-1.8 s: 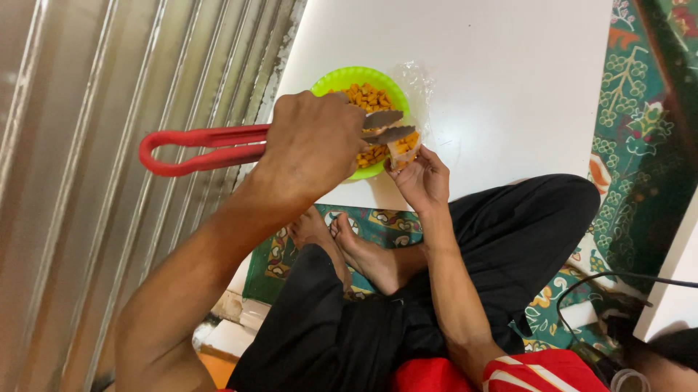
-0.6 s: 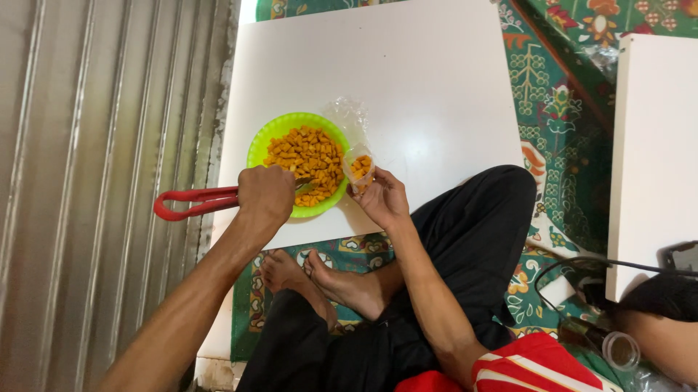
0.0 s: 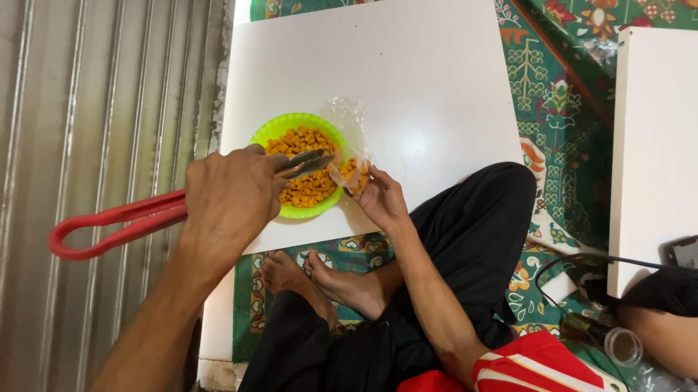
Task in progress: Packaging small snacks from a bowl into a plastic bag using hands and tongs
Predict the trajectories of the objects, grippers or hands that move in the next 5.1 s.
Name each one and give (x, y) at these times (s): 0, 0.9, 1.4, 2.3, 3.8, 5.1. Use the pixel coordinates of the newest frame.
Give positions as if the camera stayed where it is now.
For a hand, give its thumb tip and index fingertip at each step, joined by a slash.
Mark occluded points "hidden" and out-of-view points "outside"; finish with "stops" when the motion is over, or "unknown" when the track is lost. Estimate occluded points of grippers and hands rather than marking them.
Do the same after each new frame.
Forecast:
red-handled metal tongs: (196, 203) (222, 210) (224, 208) (285, 175) (284, 180) (284, 180)
small clear plastic bag of snacks: (351, 175) (344, 177) (349, 175) (355, 162) (338, 191) (351, 176)
left hand: (276, 178)/(281, 172) (292, 203)/(303, 193) (296, 201)/(296, 191) (320, 167)/(290, 134) (344, 174)/(336, 172) (339, 174)/(330, 172)
right hand: (371, 166)/(360, 163) (363, 167)/(351, 155) (365, 166)/(356, 156) (372, 170)/(358, 148) (346, 185)/(346, 168) (356, 176)/(353, 167)

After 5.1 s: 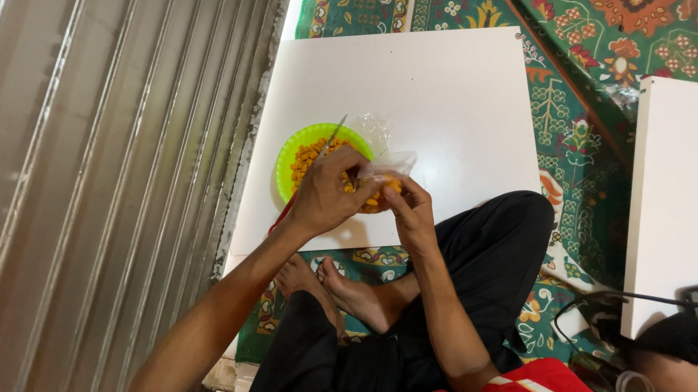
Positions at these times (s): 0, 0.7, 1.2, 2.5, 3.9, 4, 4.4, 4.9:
small clear plastic bag of snacks: (382, 183) (393, 188) (392, 188) (392, 190) (393, 186) (392, 183) (398, 184) (404, 181)
left hand: (373, 179)/(365, 176) (396, 200)/(383, 181) (395, 210)/(373, 200) (396, 209)/(383, 222) (404, 209)/(394, 191) (403, 207)/(396, 190) (405, 206)/(398, 199) (411, 204)/(401, 199)
right hand: (385, 184)/(382, 176) (399, 188)/(405, 191) (408, 175)/(397, 174) (401, 170)/(392, 174) (404, 176)/(390, 169) (405, 176)/(390, 170) (412, 163)/(398, 175) (422, 159)/(405, 165)

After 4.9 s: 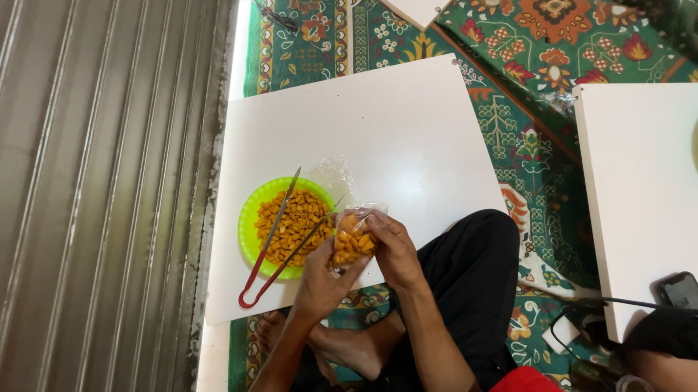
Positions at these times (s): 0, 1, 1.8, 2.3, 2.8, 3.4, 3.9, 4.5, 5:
small clear plastic bag of snacks: (356, 235) (345, 246) (343, 245) (348, 245) (347, 248) (351, 254) (349, 256) (348, 268) (342, 264)
left hand: (368, 255)/(358, 251) (366, 255)/(357, 258) (361, 259)/(354, 258) (365, 264)/(361, 256) (352, 254)/(356, 258) (363, 265)/(365, 254) (348, 251)/(356, 248) (340, 237)/(353, 253) (337, 234)/(349, 242)
right hand: (367, 213)/(353, 221) (354, 227)/(355, 248) (350, 225)/(341, 238) (353, 223)/(349, 238) (349, 232)/(340, 231) (358, 236)/(343, 233) (345, 238)/(334, 232) (343, 232)/(329, 233) (338, 230)/(325, 232)

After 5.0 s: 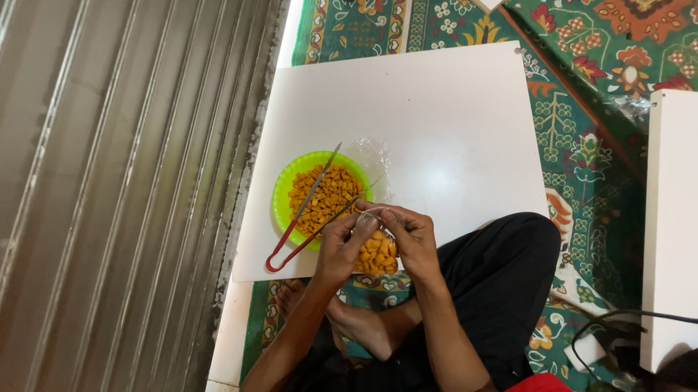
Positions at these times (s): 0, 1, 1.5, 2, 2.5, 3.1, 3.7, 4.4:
small clear plastic bag of snacks: (375, 244) (359, 217) (366, 219) (370, 221) (366, 222) (389, 224) (385, 226) (373, 211)
left hand: (374, 214)/(385, 224) (349, 205)/(350, 207) (357, 208)/(350, 213) (373, 220)/(355, 206) (352, 213)/(348, 204) (373, 223)/(374, 213) (341, 214)/(373, 205) (369, 224)/(358, 204)
right hand: (376, 209)/(361, 210) (370, 218)/(364, 203) (376, 212)/(367, 197) (375, 209)/(371, 197) (375, 216)/(375, 205) (377, 212)/(386, 216) (371, 220)/(376, 209) (397, 202)/(386, 196)

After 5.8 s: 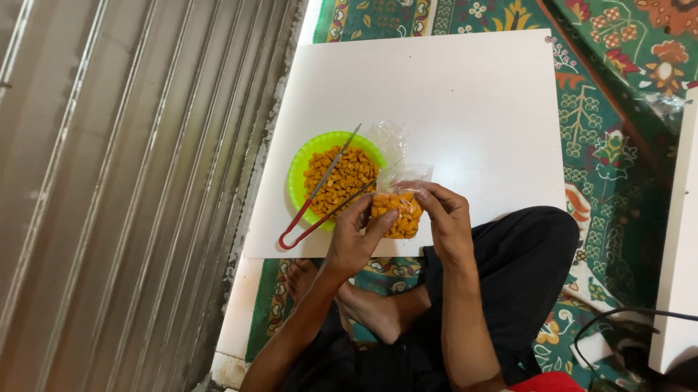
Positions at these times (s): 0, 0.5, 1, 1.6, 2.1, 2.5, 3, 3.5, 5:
small clear plastic bag of snacks: (399, 204) (403, 201) (408, 206) (407, 207) (402, 183) (397, 184) (392, 190) (391, 197) (385, 205)
left hand: (401, 212)/(396, 202) (402, 219)/(393, 193) (386, 205)/(400, 211) (403, 219)/(404, 204) (386, 206)/(384, 186) (384, 205)/(380, 199) (383, 205)/(378, 189) (365, 195)/(370, 193) (376, 197)/(374, 196)
right hand: (414, 188)/(403, 185) (413, 194)/(419, 189) (410, 197)/(406, 182) (417, 195)/(409, 172) (411, 194)/(409, 178) (403, 206)/(408, 178) (397, 212)/(406, 175) (409, 191)/(403, 177) (400, 195)/(396, 183)

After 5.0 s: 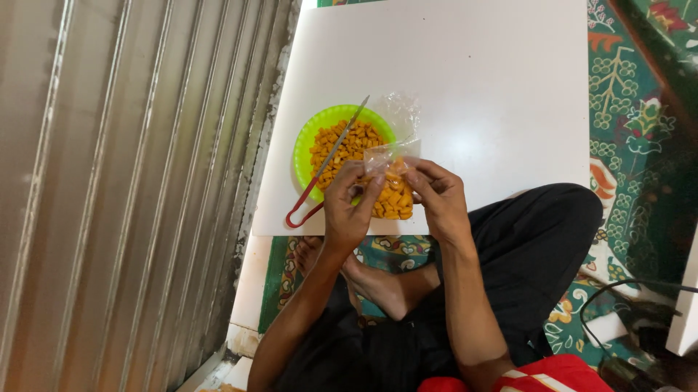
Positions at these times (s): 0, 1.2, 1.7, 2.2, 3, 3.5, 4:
small clear plastic bag of snacks: (393, 184) (406, 165) (406, 168) (411, 172) (401, 173) (404, 172) (409, 173)
left hand: (383, 175)/(381, 174) (387, 189)/(383, 175) (386, 186)/(390, 180) (407, 198)/(399, 180) (405, 194)/(396, 182) (401, 190)/(392, 189) (389, 181)/(387, 172)
right hand: (409, 173)/(405, 160) (413, 188)/(414, 149) (415, 186)/(417, 156) (414, 183)/(424, 156) (413, 184)/(417, 154) (425, 172)/(419, 153) (434, 166)/(422, 156)

